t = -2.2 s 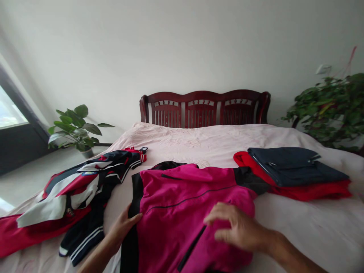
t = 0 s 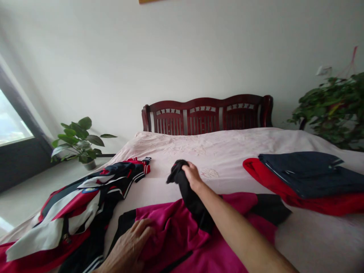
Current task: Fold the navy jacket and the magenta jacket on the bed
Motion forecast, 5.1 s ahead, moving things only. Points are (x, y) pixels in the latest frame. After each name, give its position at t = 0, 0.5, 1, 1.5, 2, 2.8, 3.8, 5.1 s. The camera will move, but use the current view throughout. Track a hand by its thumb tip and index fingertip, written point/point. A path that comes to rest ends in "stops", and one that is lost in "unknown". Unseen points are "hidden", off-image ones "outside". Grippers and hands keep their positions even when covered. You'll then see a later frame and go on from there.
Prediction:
magenta jacket with black sleeves: (196, 235) (194, 233) (194, 213) (193, 214) (189, 219) (192, 221) hidden (192, 221)
left hand: (137, 260)/(157, 237) (142, 185)/(144, 182) (148, 181)/(138, 180) (145, 183)/(139, 182) (134, 230)/(133, 234) (127, 235)/(121, 236) unknown

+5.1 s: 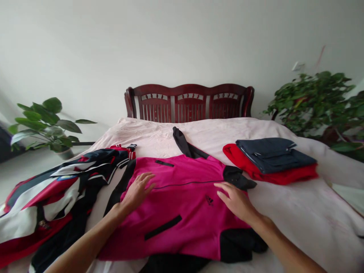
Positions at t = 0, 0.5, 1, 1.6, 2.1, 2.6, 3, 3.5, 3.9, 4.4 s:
magenta jacket with black sleeves: (175, 197) (175, 198) (175, 199) (176, 199) (178, 199) (177, 198) (177, 199) (178, 196) (178, 198) (182, 198)
right hand: (217, 191)/(212, 185) outside (231, 260)/(226, 260) (244, 252)/(242, 224) (244, 235)/(239, 209) (210, 212)/(207, 208) (235, 213)/(229, 203) (246, 218)/(240, 218) (238, 176)/(246, 176) (247, 177)/(249, 178)

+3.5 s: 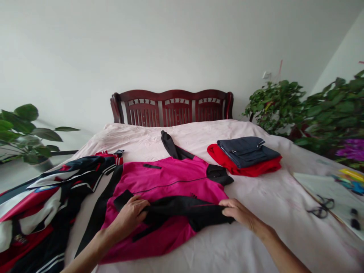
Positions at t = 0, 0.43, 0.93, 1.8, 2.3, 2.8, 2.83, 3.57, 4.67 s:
magenta jacket with black sleeves: (165, 196) (166, 198) (170, 199) (173, 200) (173, 199) (174, 199) (173, 199) (170, 191) (172, 191)
left hand: (147, 211)/(151, 213) (116, 184)/(110, 183) (115, 188)/(109, 186) (98, 251)/(98, 243) (95, 256)/(96, 251) (101, 252)/(111, 240) (103, 246)/(111, 237) (116, 204)/(115, 196) (121, 203)/(117, 197)
right hand: (222, 207)/(218, 208) (219, 172)/(226, 172) (226, 172)/(229, 173) (218, 266)/outside (209, 242)/(201, 241) unknown

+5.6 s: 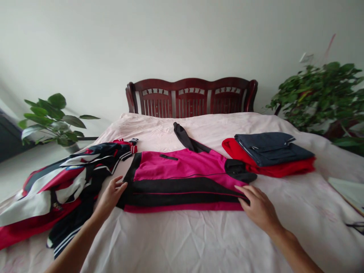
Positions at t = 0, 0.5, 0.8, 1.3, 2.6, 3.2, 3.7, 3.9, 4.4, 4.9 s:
magenta jacket with black sleeves: (183, 182) (185, 183) (185, 182) (183, 183) (186, 182) (183, 198) stops
left hand: (127, 182)/(123, 178) (125, 186)/(124, 184) (120, 194)/(125, 191) (156, 190)/(158, 180) (137, 182)/(126, 175) (124, 189)/(124, 180) (151, 174)/(147, 166) (148, 172)/(144, 164) (143, 173)/(142, 165) (143, 172)/(143, 165)
right hand: (241, 196)/(235, 186) (222, 188)/(219, 189) (227, 189)/(223, 190) (199, 196)/(195, 182) (227, 203)/(211, 195) (213, 212)/(205, 206) (197, 181)/(197, 170) (212, 175)/(211, 167) (215, 175)/(216, 166) unknown

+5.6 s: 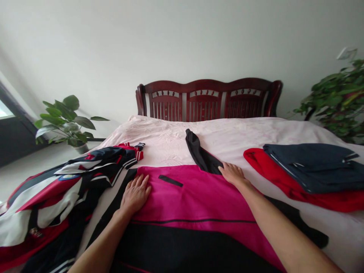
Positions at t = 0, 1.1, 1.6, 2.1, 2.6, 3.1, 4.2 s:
left hand: (149, 186)/(148, 176) (154, 185)/(158, 178) (153, 184)/(158, 179) (157, 191)/(159, 179) (140, 172)/(144, 169) unknown
right hand: (221, 166)/(222, 164) (198, 164)/(196, 159) (210, 145)/(206, 144) (295, 174)/(289, 166) (217, 168)/(209, 164) (213, 175)/(211, 170) (234, 203)/(215, 187)

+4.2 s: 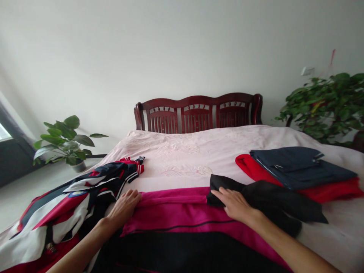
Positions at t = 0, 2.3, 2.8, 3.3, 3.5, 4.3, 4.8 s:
magenta jacket with black sleeves: (191, 231) (195, 230) (194, 233) (195, 230) (196, 230) (199, 232) (196, 234)
left hand: (132, 204)/(141, 202) (142, 200)/(149, 190) (120, 196)/(127, 196) unknown
right hand: (229, 205)/(211, 192) (218, 217)/(206, 217) (224, 195)/(215, 186) (236, 192)/(227, 191) (228, 182)/(222, 179) (216, 183)/(213, 182) (201, 228)/(194, 223)

